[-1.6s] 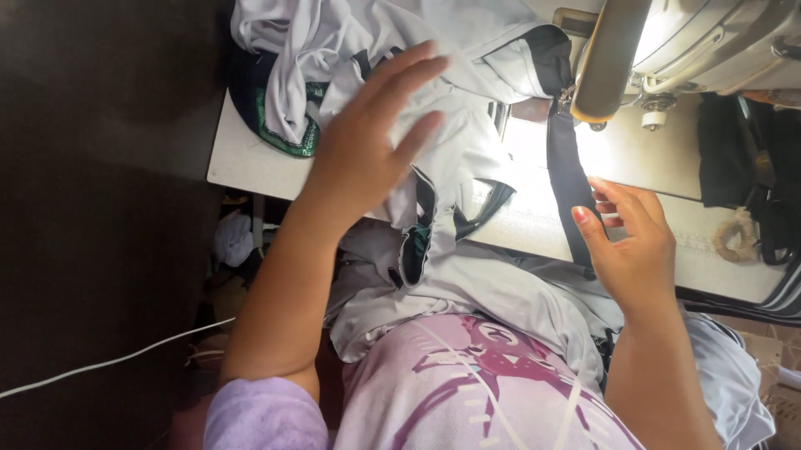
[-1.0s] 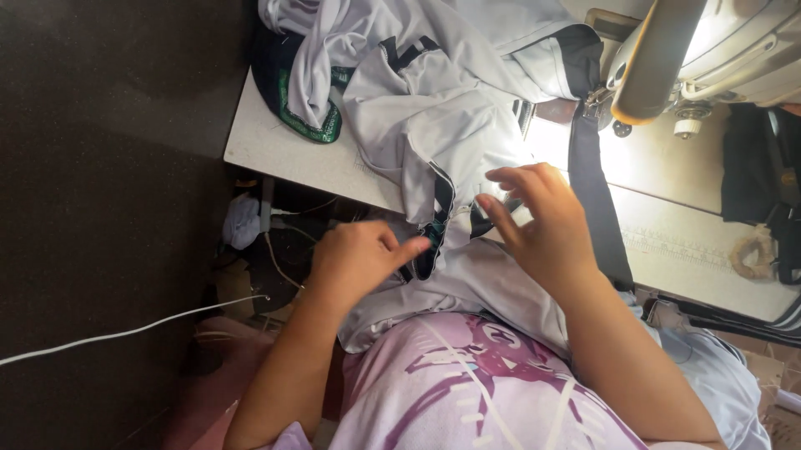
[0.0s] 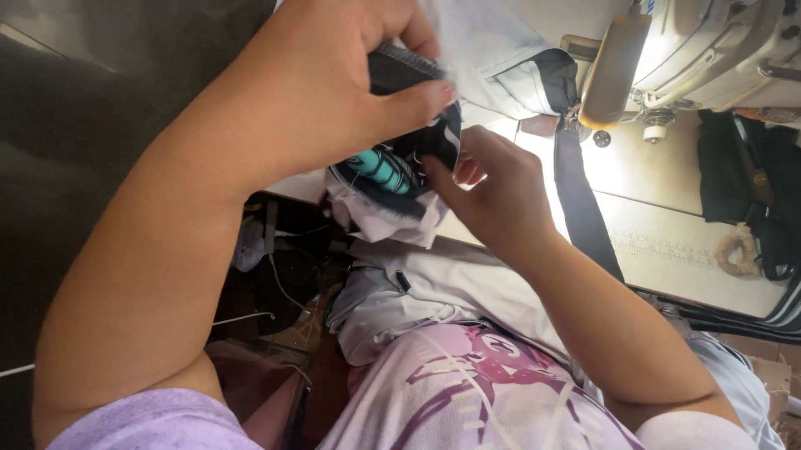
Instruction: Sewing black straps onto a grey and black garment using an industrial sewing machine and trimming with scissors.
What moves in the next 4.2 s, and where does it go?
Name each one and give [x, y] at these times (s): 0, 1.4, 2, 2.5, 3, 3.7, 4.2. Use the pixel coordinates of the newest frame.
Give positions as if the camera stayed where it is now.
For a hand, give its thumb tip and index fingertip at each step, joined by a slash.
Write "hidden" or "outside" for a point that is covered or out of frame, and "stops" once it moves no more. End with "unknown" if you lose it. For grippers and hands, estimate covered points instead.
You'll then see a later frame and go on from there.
grey and black jersey: [394, 169] [473, 216] [486, 222] [480, 205] [474, 182] [476, 231] [489, 236]
left hand: [431, 90]/[418, 77] [517, 165]/[501, 150] [545, 166]/[538, 140] [511, 144]/[528, 120] [508, 211]/[517, 185] [524, 193]/[526, 171] [546, 199]/[515, 210]
right hand: [427, 169]/[465, 173] [543, 187]/[542, 182] [546, 192]/[549, 180] [553, 204]/[545, 181] [547, 200]/[546, 183] [546, 217]/[544, 203] [542, 223]/[564, 208]

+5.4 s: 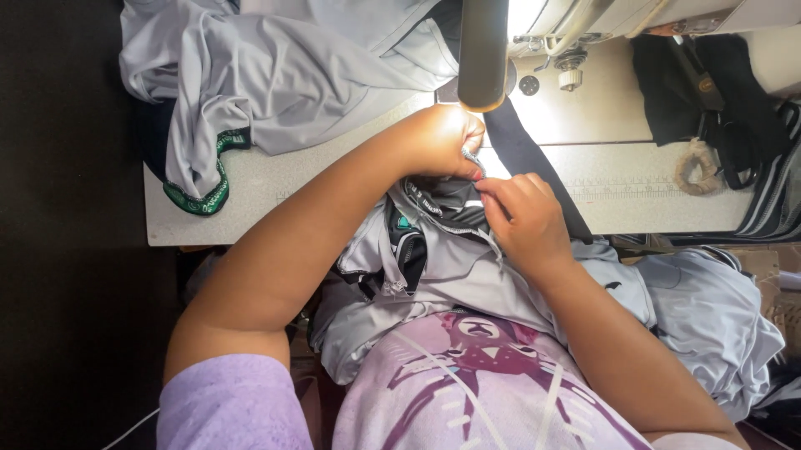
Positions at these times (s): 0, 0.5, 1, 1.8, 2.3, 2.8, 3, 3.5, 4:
grey and black jersey: [425, 244] [426, 240] [431, 238] [445, 211] [417, 215] [413, 205] [412, 202] [414, 201] [421, 212]
long black fabric strap: [532, 162] [532, 162] [532, 162] [538, 178] [455, 235] [456, 227] [455, 226] [461, 223] [469, 224]
left hand: [478, 180]/[460, 157] [477, 156]/[479, 144] [472, 185]/[490, 170] [484, 135]/[482, 118] [432, 120]/[458, 73] [480, 115]/[470, 103] [474, 111]/[476, 77] [481, 107]/[490, 106] [469, 123]/[493, 112]
right hand: [485, 189]/[480, 185] [486, 191]/[477, 184] [489, 194]/[479, 193] [548, 205]/[569, 186] [501, 156]/[498, 158] [494, 131]/[490, 117] [495, 121]/[492, 106] [501, 119]/[499, 106] [521, 137]/[502, 85]

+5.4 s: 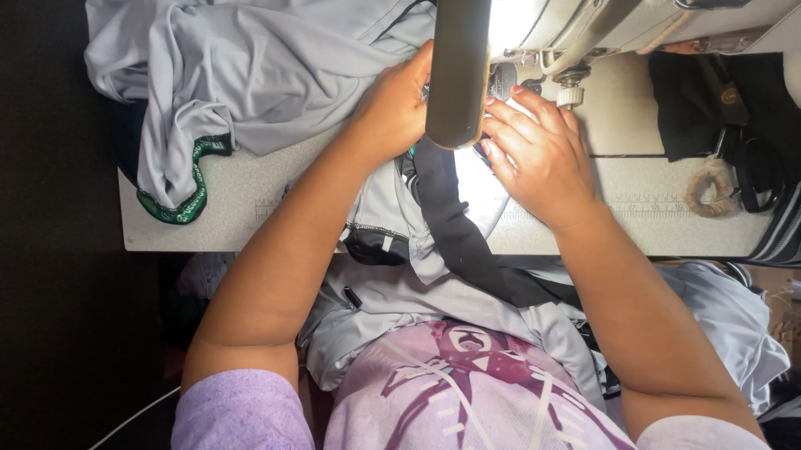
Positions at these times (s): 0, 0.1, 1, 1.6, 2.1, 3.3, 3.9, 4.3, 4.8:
grey and black jersey: [394, 206] [394, 207] [400, 216] [400, 212] [397, 210] [404, 210] [407, 209] [408, 208] [366, 173]
long black fabric strap: [457, 238] [457, 238] [459, 237] [458, 237] [459, 239] [464, 237] [466, 236] [467, 235] [469, 249]
left hand: [451, 102]/[466, 63] [457, 106]/[469, 62] [434, 131]/[451, 74] [448, 136]/[453, 42] [483, 118]/[488, 83] [446, 138]/[452, 38] [447, 136]/[453, 35] [447, 135]/[453, 34] [449, 172]/[450, 108]
right hand: [489, 138]/[483, 127] [489, 137]/[485, 129] [490, 136]/[485, 128] [502, 140]/[499, 131] [499, 141]/[498, 120] [504, 139]/[497, 125] [504, 136]/[496, 122] [503, 136]/[497, 127] [505, 145]/[502, 133]

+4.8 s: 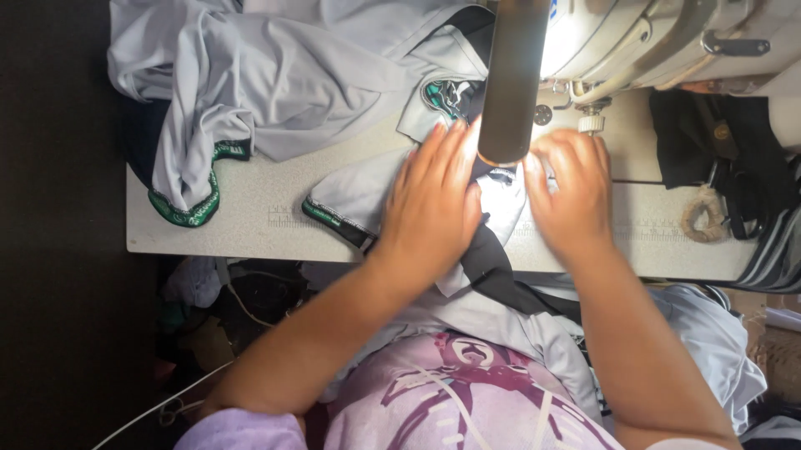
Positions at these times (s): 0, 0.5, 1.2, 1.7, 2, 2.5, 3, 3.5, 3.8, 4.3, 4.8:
grey and black jersey: [388, 181] [382, 149] [367, 143] [363, 134] [373, 129] stops
long black fabric strap: [488, 260] [493, 241] [474, 317] [452, 289] stops
left hand: [470, 185]/[477, 123] [408, 155]/[438, 104] [469, 148]/[466, 122] [448, 135]/[455, 126] [460, 132]/[475, 121] [469, 143]/[486, 116] [473, 167]/[489, 166] [486, 163]/[495, 162] [476, 167]/[488, 167] [477, 173]/[488, 173] [479, 162]/[505, 150]
right hand: [525, 161]/[522, 150] [511, 260]/[513, 252] [481, 410]/[470, 366] [513, 198]/[492, 179] [506, 208]/[493, 191] [529, 177]/[504, 146] [519, 184]/[509, 179] [519, 183]/[519, 184] [519, 185]/[509, 179] [517, 191]/[506, 181] [522, 178]/[506, 173]

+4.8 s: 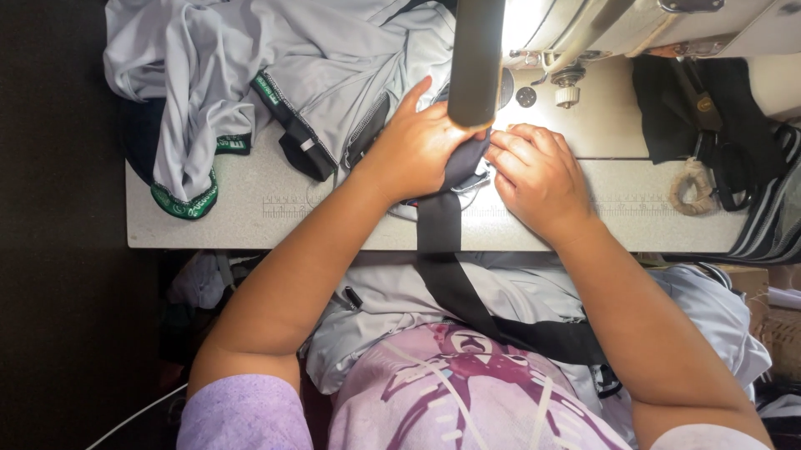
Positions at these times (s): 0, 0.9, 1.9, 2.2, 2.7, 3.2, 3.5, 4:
grey and black jersey: [357, 112] [356, 113] [357, 114] [357, 114] [366, 120] [370, 117] [375, 117] [375, 126]
long black fabric strap: [442, 265] [442, 265] [445, 266] [447, 267] [517, 233] [710, 157] [716, 149] [716, 149]
left hand: [461, 147]/[486, 133] [443, 154]/[488, 134] [459, 138]/[497, 120] [465, 137]/[496, 115] [498, 209]/[515, 165] [441, 179]/[440, 170] [442, 199]/[427, 184] [441, 215]/[431, 233]
right hand: [505, 161]/[489, 157] [505, 163]/[496, 160] [519, 164]/[501, 147] [519, 163]/[500, 145] [539, 220]/[489, 201] [728, 149]/[775, 146] [543, 197]/[541, 187] [462, 187]/[458, 179]

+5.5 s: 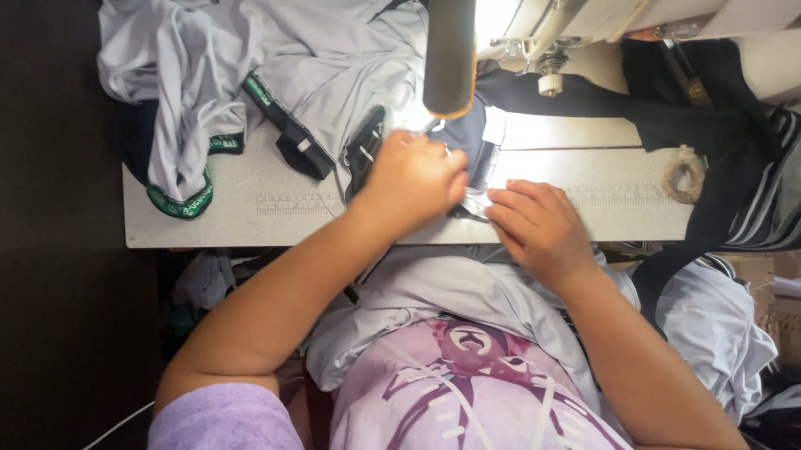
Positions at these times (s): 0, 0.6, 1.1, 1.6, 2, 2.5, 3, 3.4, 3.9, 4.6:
left hand: [468, 173]/[454, 167] [458, 177]/[444, 177] [469, 171]/[464, 171] [473, 186]/[471, 182] [473, 186]/[465, 181] [469, 179]/[460, 182] [479, 173]/[467, 177] [469, 174]/[467, 164] [484, 173]/[480, 165] [478, 181]/[479, 187]
right hand: [487, 216]/[486, 209] [472, 207]/[472, 208] [483, 208]/[483, 204] [483, 213]/[486, 201] [485, 213]/[486, 197] [488, 218]/[489, 203] [483, 219]/[486, 206] [486, 221]/[487, 207] [492, 222]/[492, 208] [493, 217]/[494, 208]

